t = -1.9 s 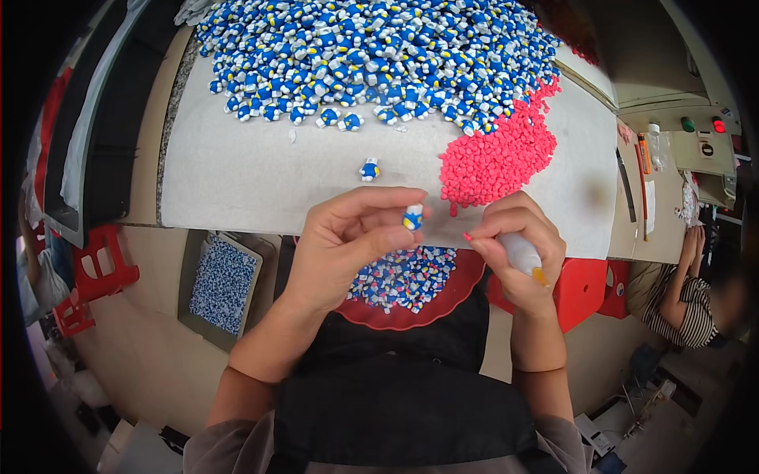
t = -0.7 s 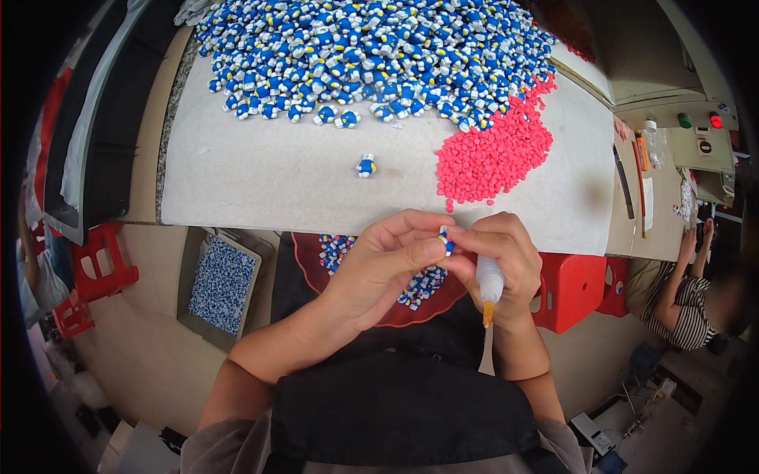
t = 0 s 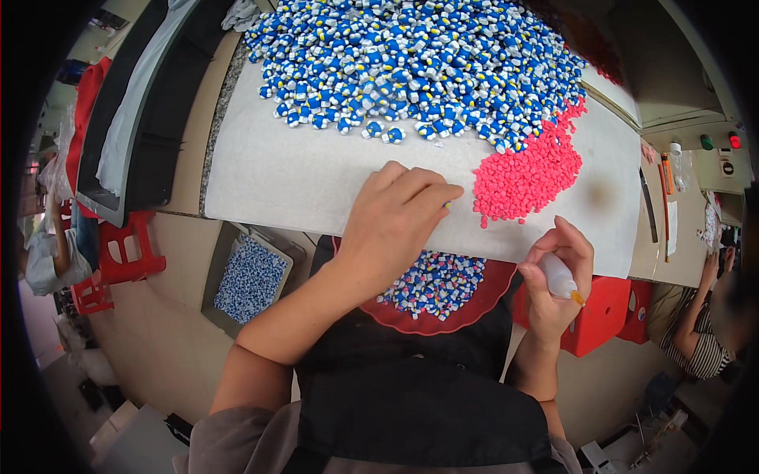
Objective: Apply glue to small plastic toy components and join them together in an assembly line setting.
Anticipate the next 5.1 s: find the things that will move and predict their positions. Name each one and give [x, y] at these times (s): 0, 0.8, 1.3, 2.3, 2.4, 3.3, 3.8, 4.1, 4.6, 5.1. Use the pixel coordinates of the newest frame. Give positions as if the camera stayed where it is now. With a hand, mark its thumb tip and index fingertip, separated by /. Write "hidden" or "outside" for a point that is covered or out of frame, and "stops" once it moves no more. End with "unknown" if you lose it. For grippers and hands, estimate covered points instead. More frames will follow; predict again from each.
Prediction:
translucent glue bottle with orange needle tip: [557, 276] [565, 273] [602, 293] [561, 328] [555, 329] [591, 290] [545, 240] [548, 237] [542, 239] [542, 262]
small blue and white toy body: [446, 203] [431, 201] [420, 200] stops
small blue and white toy body: [393, 135] [431, 181] [472, 243] [470, 246] [472, 247] [407, 189] [395, 186] [399, 189] [412, 196] [477, 246]
left hand: [439, 212]/[455, 193] [422, 190]/[422, 140] [468, 255]/[481, 229] [462, 258]/[473, 225] [464, 260]/[474, 228] [397, 203]/[406, 165] [383, 196]/[390, 162] [389, 201]/[396, 166] [402, 209]/[408, 174] [470, 257]/[476, 229]
right hand: [512, 268]/[554, 223] [552, 289]/[575, 229] [617, 313]/[614, 272] [516, 355]/[578, 320] [519, 361]/[572, 321] [563, 289]/[605, 275] [527, 233]/[533, 218] [528, 237]/[535, 222] [526, 231]/[531, 220] [490, 264]/[501, 255]

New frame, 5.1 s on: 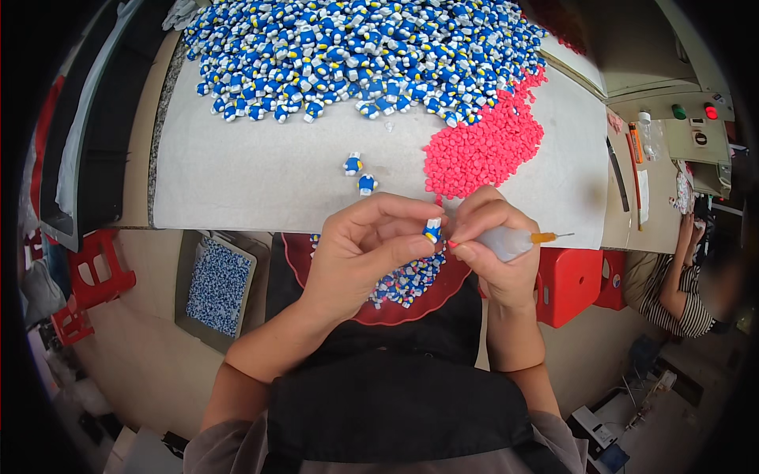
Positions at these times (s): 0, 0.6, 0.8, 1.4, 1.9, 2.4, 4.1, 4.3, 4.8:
translucent glue bottle with orange needle tip: [506, 242] [496, 264] [486, 283] [508, 258] [524, 243] [508, 227] [540, 218] [550, 206] [572, 206]
small blue and white toy body: [433, 230] [443, 239] [448, 249] [330, 172] stops
small blue and white toy body: [313, 110] [313, 110] [313, 110] [313, 110] [311, 114] [309, 119] [316, 135] stops
tiny pink plastic piece: [452, 244] [449, 239] [452, 245] [338, 169] hidden hidden hidden hidden hidden
left hand: [425, 242]/[431, 212] [431, 243]/[446, 218] [429, 242]/[452, 224] [329, 182]/[329, 157] [322, 122]/[323, 112] [310, 130]/[316, 113] unknown
right hand: [450, 247]/[460, 237] [438, 258]/[454, 231] [436, 260]/[457, 234] [454, 249]/[488, 202] [504, 253]/[535, 227] [490, 232]/[506, 203] [536, 236]/[532, 205] [545, 220]/[550, 185] [562, 203]/[573, 182]

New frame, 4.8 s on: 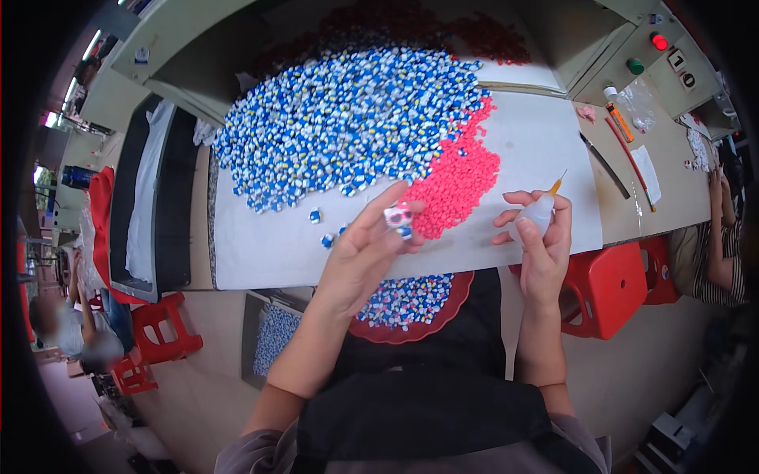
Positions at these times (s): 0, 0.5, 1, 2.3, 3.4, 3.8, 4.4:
translucent glue bottle with orange needle tip: [535, 217] [505, 265] [508, 300] [486, 313] [508, 227] [504, 243] [490, 254]
cat figurine with pink sunglasses: [400, 220] [389, 243] [403, 252] [407, 252] [357, 234] [401, 247] [408, 254]
left hand: [395, 225]/[399, 188] [387, 260]/[389, 210] [397, 272]/[403, 226] [401, 276]/[402, 225] [357, 255]/[354, 207] [394, 268]/[400, 222] [405, 277]/[409, 231]
right hand: [521, 218]/[533, 194] [499, 280]/[517, 235] [490, 332]/[535, 279] [450, 344]/[497, 299] [482, 225]/[485, 218] [469, 241]/[469, 227] [466, 254]/[467, 244]

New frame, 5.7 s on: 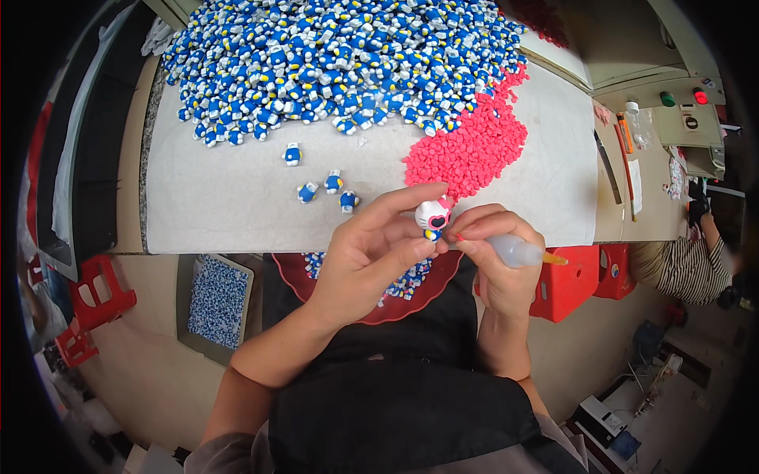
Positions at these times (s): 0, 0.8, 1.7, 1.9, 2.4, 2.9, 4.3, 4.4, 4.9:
translucent glue bottle with orange needle tip: [514, 251] [509, 260] [495, 285] [496, 282] [497, 279] [498, 276] [485, 290] [484, 290] [491, 285]
cat figurine with pink sunglasses: [433, 219] [445, 237] [438, 231] [446, 238] [451, 247] [454, 242] [446, 247] [445, 246] [456, 258]
left hand: [430, 246]/[435, 189] [435, 262]/[453, 207] [436, 254]/[441, 197] [440, 254]/[455, 202] [439, 260]/[460, 220] [438, 259]/[458, 207] [436, 244]/[458, 211] [435, 244]/[458, 210] [461, 255]/[484, 209]
right hand: [456, 244]/[465, 234] [453, 257]/[462, 244] [446, 263]/[456, 238] [439, 271]/[457, 239] [437, 276]/[453, 245] [440, 265]/[466, 230] [441, 265]/[456, 235] [438, 266]/[453, 234] [453, 272]/[467, 240]

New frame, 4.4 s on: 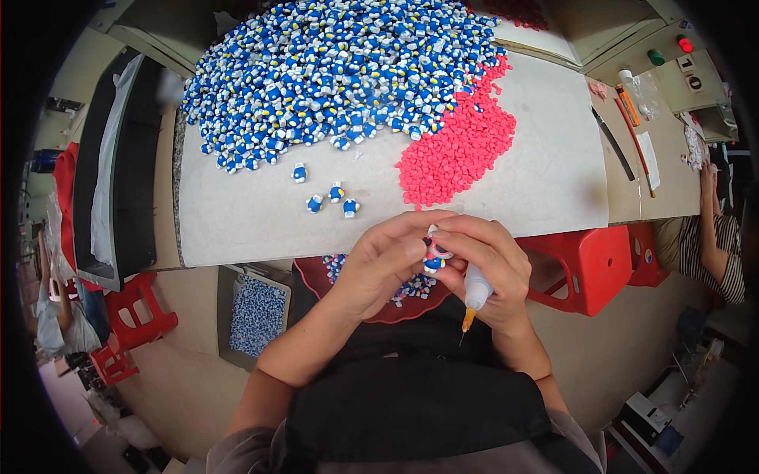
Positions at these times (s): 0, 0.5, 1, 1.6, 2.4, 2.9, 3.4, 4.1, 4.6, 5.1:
translucent glue bottle with orange needle tip: [478, 287] [488, 283] [484, 266] [504, 254] [525, 235] [556, 224] [578, 232] [619, 239] [677, 102] outside
cat figurine with pink sunglasses: [436, 249] [453, 259] [452, 242] hidden hidden hidden hidden [615, 218] [672, 93] hidden
left hand: [426, 247]/[448, 214] [455, 256]/[474, 209] [448, 244]/[465, 197] unknown
right hand: [433, 268]/[440, 236] [451, 273]/[459, 241] [450, 257]/[459, 226] [465, 242]/[483, 215] [493, 219]/[507, 199] [528, 209]/[544, 189] [558, 213]/[573, 195] [615, 226]/[619, 203] [670, 97]/[666, 91] [583, 1]/[583, 1]

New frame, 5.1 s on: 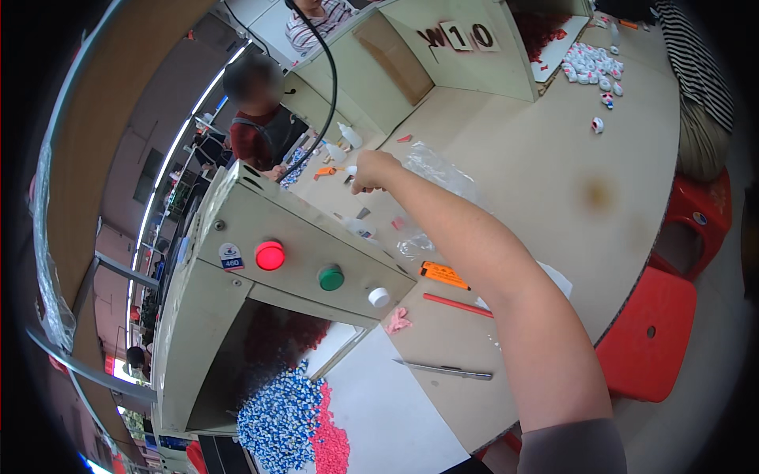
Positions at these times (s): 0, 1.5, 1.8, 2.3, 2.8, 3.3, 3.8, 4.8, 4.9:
translucent glue bottle with orange needle tip: [355, 171] outside outside outside outside outside outside [365, 468] outside
left hand: [365, 457]/[369, 447] outside outside/[298, 468] outside outside unknown
right hand: [353, 193]/[359, 182] outside outside outside outside outside outside [367, 466]/[355, 464] [364, 470]/[352, 469]

